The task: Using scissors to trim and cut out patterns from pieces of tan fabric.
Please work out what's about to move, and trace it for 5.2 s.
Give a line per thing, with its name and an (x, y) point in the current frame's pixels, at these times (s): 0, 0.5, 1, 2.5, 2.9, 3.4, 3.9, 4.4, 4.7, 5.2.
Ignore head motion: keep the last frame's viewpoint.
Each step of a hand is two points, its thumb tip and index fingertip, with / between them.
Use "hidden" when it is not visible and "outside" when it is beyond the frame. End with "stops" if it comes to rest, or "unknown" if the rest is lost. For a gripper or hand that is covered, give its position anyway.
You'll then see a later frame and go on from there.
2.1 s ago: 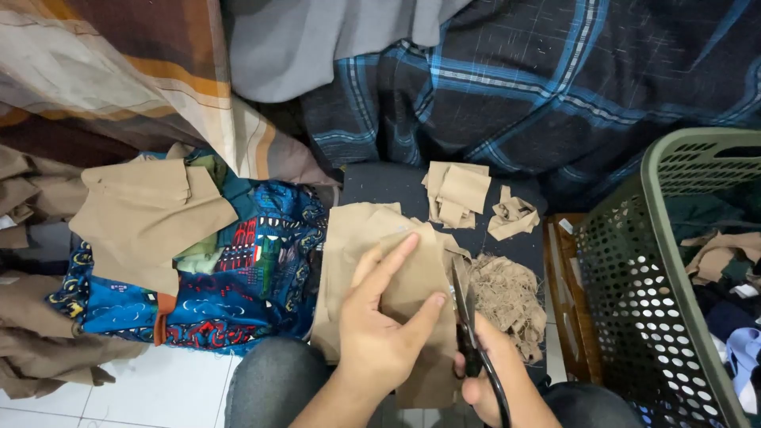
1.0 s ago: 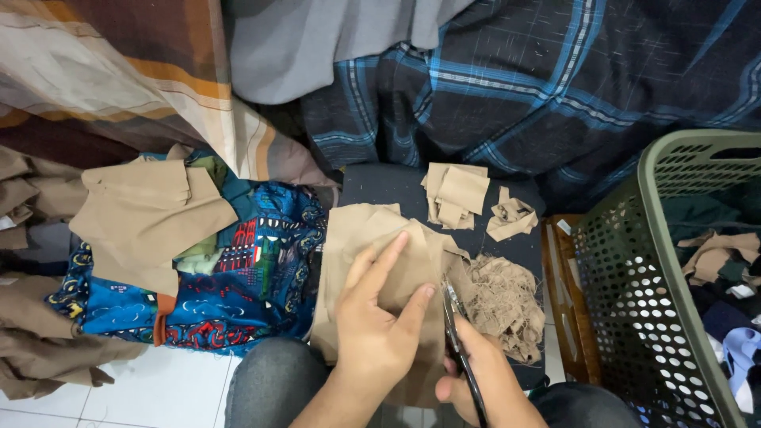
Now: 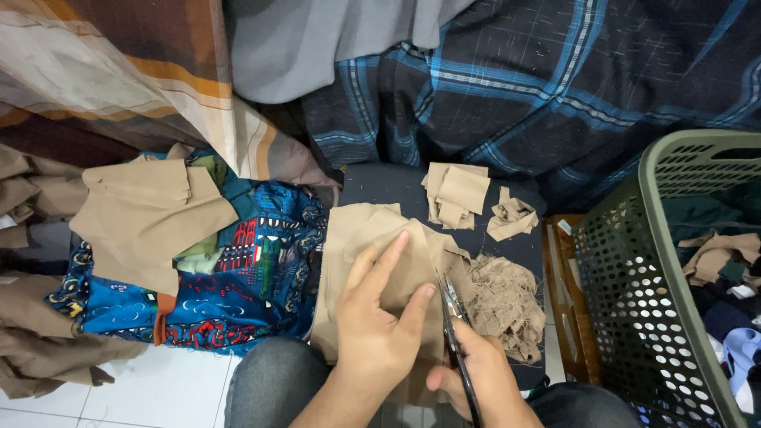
black-handled scissors: (454, 342) (460, 338) (462, 341) (494, 338) (496, 336) (472, 340) (464, 342) stops
tan fabric strip: (415, 315) (421, 316) (427, 317) (441, 324) (440, 318) (433, 321) (427, 322) stops
left hand: (426, 283)/(405, 235) (436, 292)/(419, 240) (441, 296)/(430, 244) (446, 297)/(445, 259) (443, 291)/(448, 266) (448, 297)/(440, 252) (432, 288)/(432, 246) stops
right hand: (426, 367)/(428, 333) (450, 365)/(431, 332) (436, 353)/(443, 347) (461, 344)/(463, 315) (467, 344)/(464, 319) (467, 357)/(434, 305) (457, 367)/(426, 307) (450, 368)/(426, 316) (446, 367)/(428, 323) (448, 363)/(432, 337)

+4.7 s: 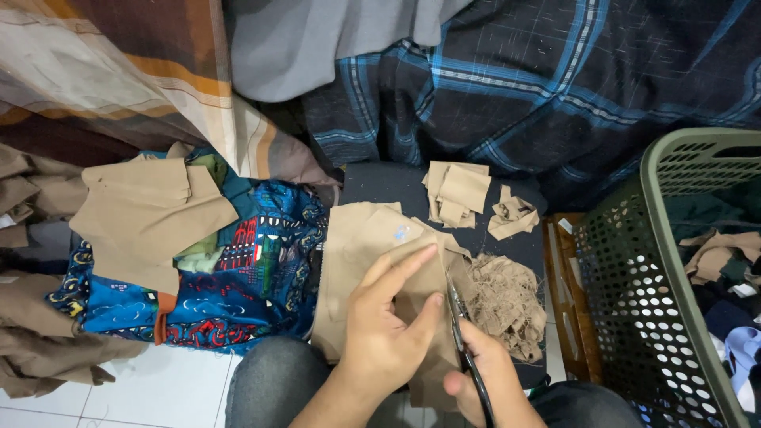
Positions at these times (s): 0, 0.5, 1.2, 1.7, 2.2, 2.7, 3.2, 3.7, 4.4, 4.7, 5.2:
black-handled scissors: (461, 342) (460, 342) (465, 345) (464, 343) (463, 342) (463, 343) (471, 342) (473, 340) (473, 334) (489, 332) (471, 341)
left hand: (434, 292)/(435, 247) (434, 291)/(432, 247) (438, 301)/(437, 249) (441, 300)/(441, 249) (442, 300)/(440, 248) (442, 300)/(439, 248) (450, 310)/(450, 254) (454, 316)/(453, 252) (453, 316)/(450, 247) (450, 315)/(447, 244) (427, 284)/(420, 242)
right hand: (447, 368)/(428, 323) (449, 364)/(432, 337) (456, 367)/(420, 298) (455, 365)/(425, 313) (451, 361)/(431, 320) (433, 367)/(439, 338) (461, 362)/(430, 312) (462, 361)/(438, 326) (457, 356)/(443, 332) (448, 344)/(457, 302) (436, 346)/(434, 309)

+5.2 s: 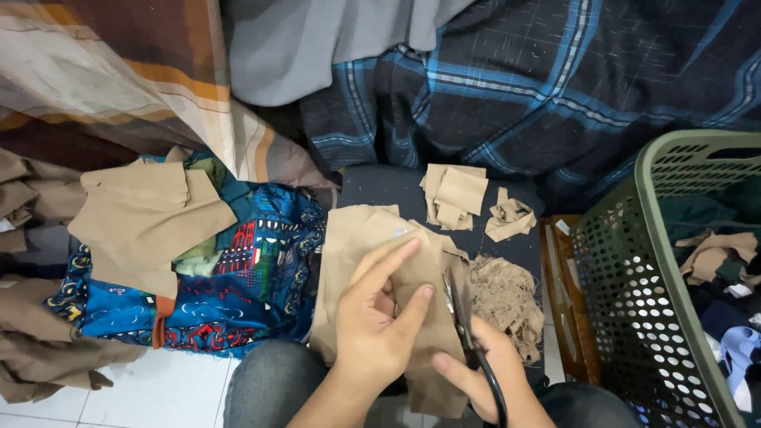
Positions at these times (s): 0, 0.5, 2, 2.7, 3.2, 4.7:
black-handled scissors: (470, 341) (463, 345) (461, 345) (470, 340) (473, 344) (480, 328)
left hand: (425, 285)/(418, 243) (434, 295)/(431, 251) (435, 297)/(431, 251) (437, 299)/(433, 248) (450, 320)/(444, 250) (452, 318)/(445, 249)
right hand: (435, 347)/(433, 311) (452, 364)/(426, 306) (445, 371)/(435, 330) (458, 355)/(437, 298) (463, 362)/(429, 303) (463, 353)/(450, 309)

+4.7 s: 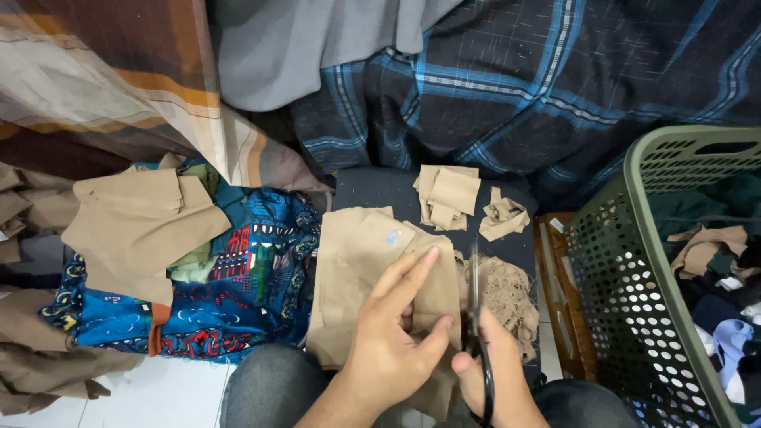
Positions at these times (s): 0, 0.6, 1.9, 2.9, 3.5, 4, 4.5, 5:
black-handled scissors: (474, 329) (474, 347) (453, 343) (453, 345) (451, 343) (453, 343) (453, 344) (486, 327)
tan fabric strip: (435, 323) (426, 326) (421, 323) (420, 324) (420, 324) (421, 323) (420, 324) (427, 324)
left hand: (444, 320)/(437, 251) (417, 286)/(410, 247) (426, 298)/(421, 257) (424, 297)/(420, 257) (428, 300)/(421, 257) stops
right hand: (457, 355)/(445, 310) (441, 348)/(438, 330) (445, 378)/(437, 355) (445, 388)/(436, 356) (444, 380)/(440, 358) (441, 380)/(440, 356) (436, 376)/(443, 358) (446, 330)/(455, 301)

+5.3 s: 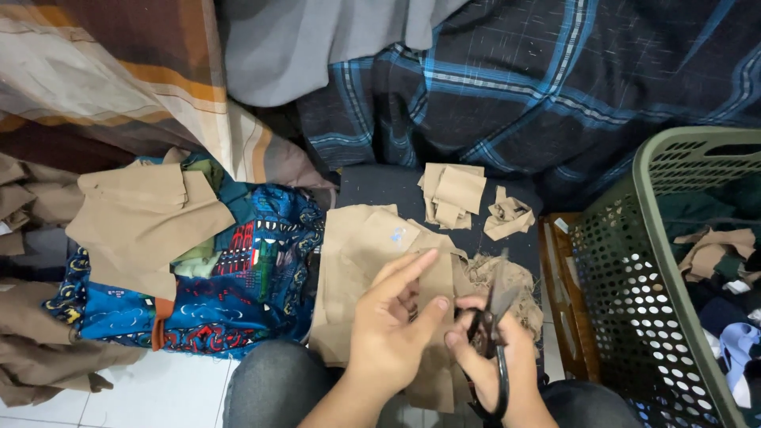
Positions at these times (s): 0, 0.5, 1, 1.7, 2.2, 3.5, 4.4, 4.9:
black-handled scissors: (490, 331) (478, 337) (460, 343) (459, 340) (457, 341) (465, 337) (459, 338) (458, 338)
left hand: (442, 300)/(435, 256) (428, 287)/(418, 246) (434, 294)/(419, 246) (435, 295)/(423, 248) (435, 297)/(425, 249) (435, 291)/(426, 255) (436, 295)/(427, 252) (436, 293)/(426, 248)
right hand: (449, 331)/(456, 306) (447, 334)/(446, 310) (450, 373)/(432, 332) (445, 371)/(440, 346) (440, 374)/(439, 347) (448, 355)/(443, 341) (448, 366)/(449, 353) (442, 368)/(448, 355)

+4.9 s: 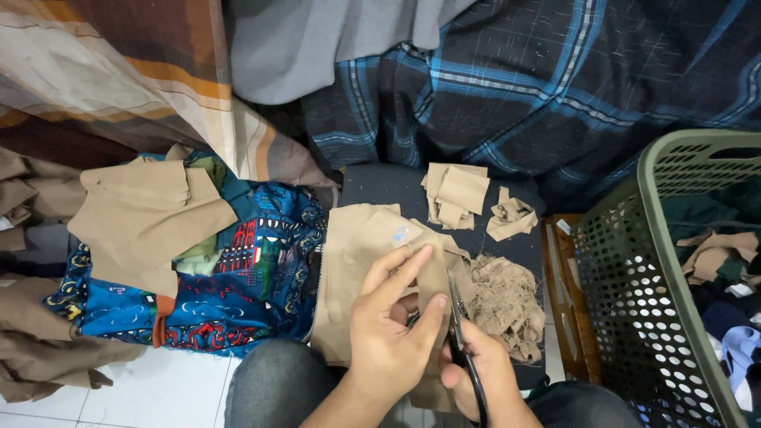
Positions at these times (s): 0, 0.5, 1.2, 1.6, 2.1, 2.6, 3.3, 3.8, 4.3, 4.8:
black-handled scissors: (459, 340) (459, 340) (459, 340) (458, 340) (464, 341) (483, 330) (458, 349) (462, 346) (467, 324) (464, 336)
left hand: (438, 294)/(429, 250) (440, 297)/(430, 251) (438, 295)/(429, 251) (438, 295)/(429, 252) (442, 297)/(433, 253) (438, 298)/(423, 240) (402, 269)/(392, 240) (412, 276)/(403, 244) (417, 279)/(406, 238) (441, 289)/(432, 246)
right hand: (443, 369)/(448, 356) (452, 375)/(442, 352) (446, 369)/(444, 351) (440, 374)/(445, 353) (470, 372)/(449, 353) (449, 330)/(446, 310) (440, 375)/(430, 332) (441, 360)/(440, 355) (452, 340)/(442, 328) (446, 354)/(438, 321)

